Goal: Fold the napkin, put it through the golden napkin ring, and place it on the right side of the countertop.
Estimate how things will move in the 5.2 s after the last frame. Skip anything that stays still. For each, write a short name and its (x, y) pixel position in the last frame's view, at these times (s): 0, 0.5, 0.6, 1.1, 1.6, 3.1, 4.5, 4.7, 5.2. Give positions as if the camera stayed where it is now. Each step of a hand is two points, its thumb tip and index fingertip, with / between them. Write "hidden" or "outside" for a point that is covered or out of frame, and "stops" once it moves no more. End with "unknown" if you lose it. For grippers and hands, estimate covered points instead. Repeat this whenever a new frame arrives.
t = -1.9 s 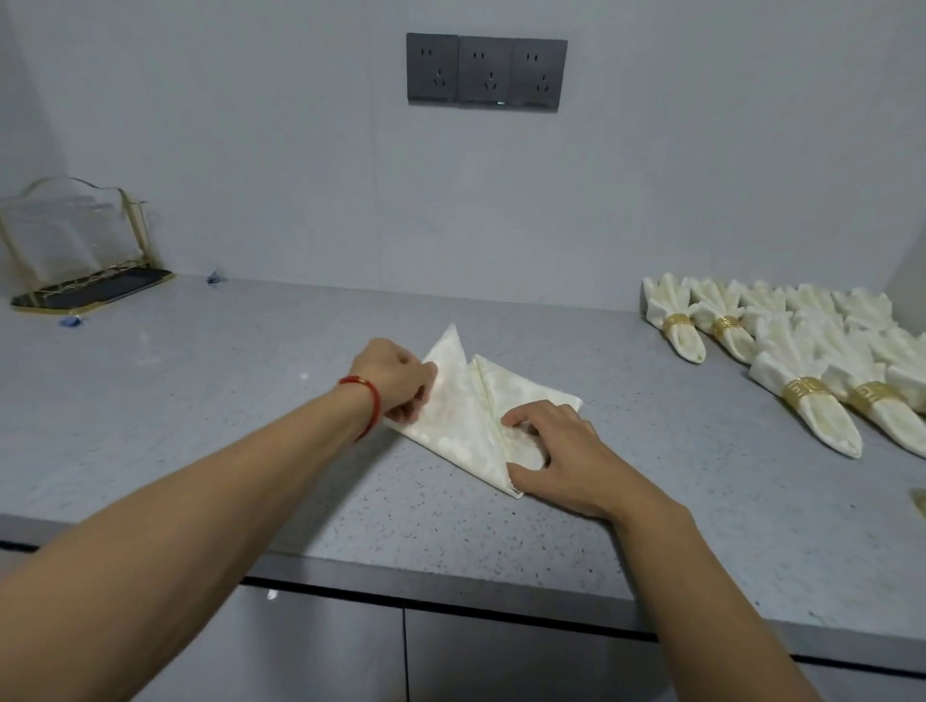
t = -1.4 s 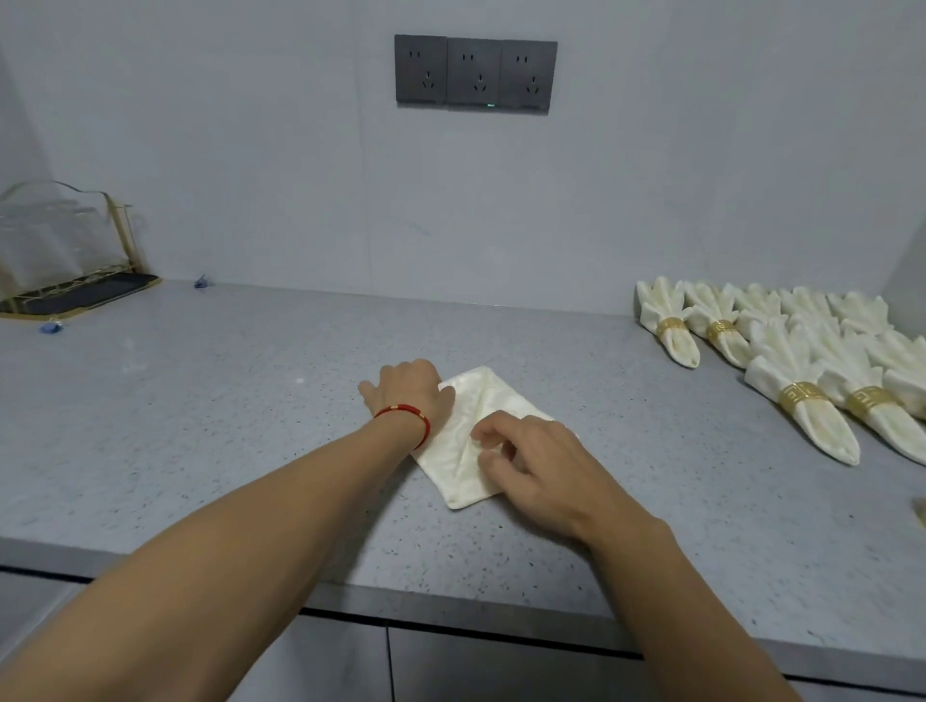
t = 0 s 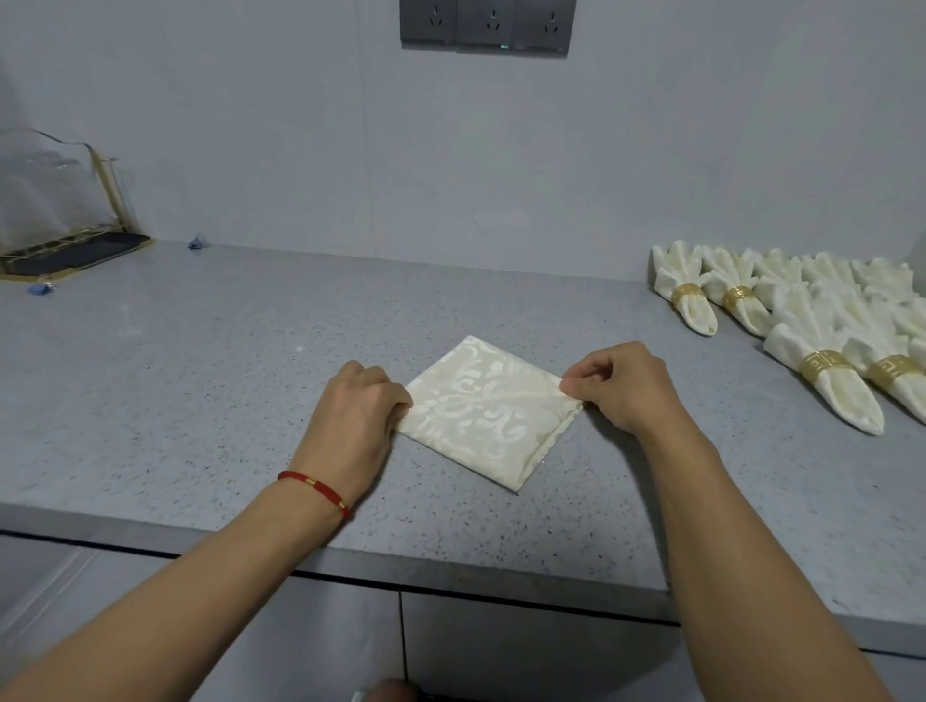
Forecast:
cream patterned cloth napkin: (489, 411) (486, 414) (481, 414) (487, 411) (481, 396) (485, 407) (525, 420) (529, 423) (523, 412)
left hand: (384, 405)/(397, 421) (401, 410)/(428, 409) (398, 406)/(427, 411) (394, 429)/(413, 425) (421, 400)/(423, 399) (408, 381)/(420, 391) (463, 409)/(457, 393) (467, 407)/(459, 402) (470, 398)/(467, 388)
right hand: (565, 385)/(564, 379) (548, 390)/(524, 381) (538, 419)/(515, 420) (494, 481)/(538, 455) (528, 399)/(545, 405) (496, 341)/(509, 358) (494, 430)/(509, 399) (507, 435)/(520, 406) (527, 408)/(526, 389)

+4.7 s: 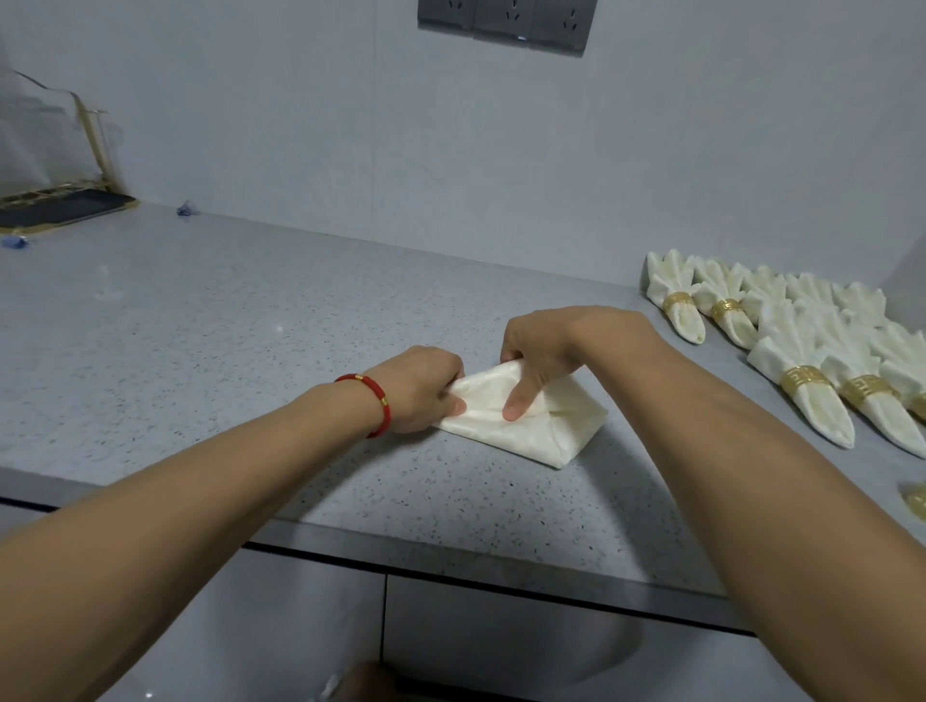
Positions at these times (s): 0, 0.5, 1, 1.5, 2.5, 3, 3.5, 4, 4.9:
cream patterned cloth napkin: (524, 415) (521, 404) (508, 457) (538, 457) (566, 436) (582, 386) (461, 297) (479, 296) (522, 372)
golden napkin ring: (916, 501) (916, 501) (916, 501) (916, 501) (916, 501) (739, 459) (544, 414) (504, 335) (521, 385)
left hand: (463, 396)/(456, 390) (471, 386)/(468, 376) (469, 467)/(480, 441) (468, 425)/(474, 425) (557, 437)/(549, 445) (575, 388)/(592, 391) (460, 315)/(470, 284) (478, 325)/(495, 306) (499, 326)/(497, 331)
right hand: (503, 425)/(516, 398) (526, 400)/(526, 381) (564, 478)/(562, 473) (566, 454)/(591, 454) (790, 440)/(825, 423) (858, 472)/(848, 453) (538, 425)/(560, 399) (493, 338)/(523, 330) (542, 326)/(552, 314)

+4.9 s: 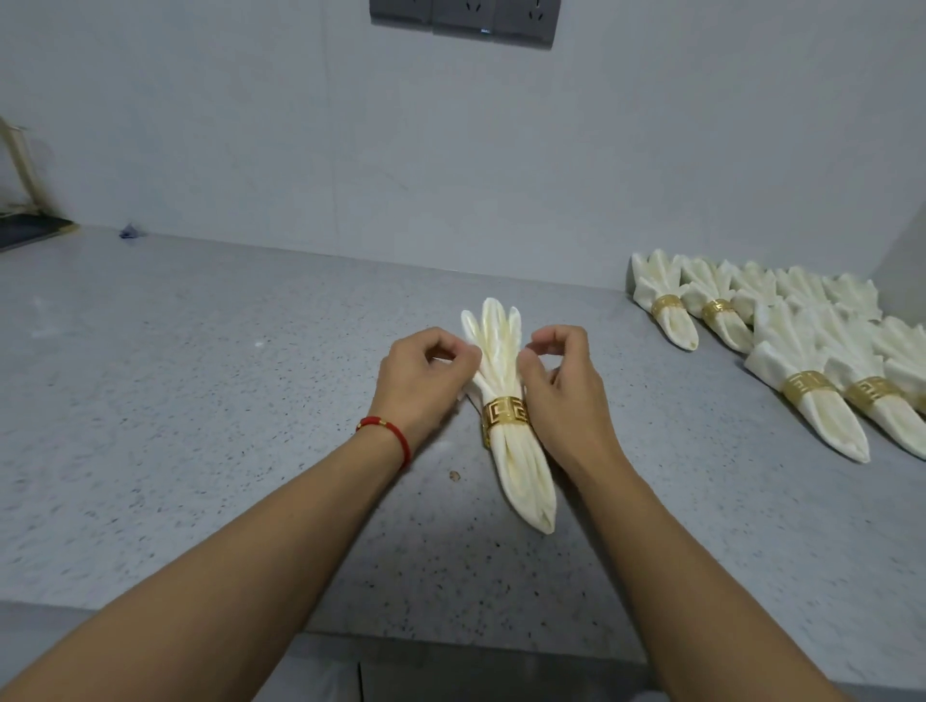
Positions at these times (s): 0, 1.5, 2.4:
cream patterned cloth napkin: (505, 402) (516, 391) (729, 350)
golden napkin ring: (505, 415) (545, 435) (750, 376)
left hand: (476, 351)/(475, 358) (463, 348)/(451, 307) (479, 366)/(483, 343)
right hand: (524, 350)/(535, 335) (509, 437)/(567, 379) (721, 377)/(773, 383)

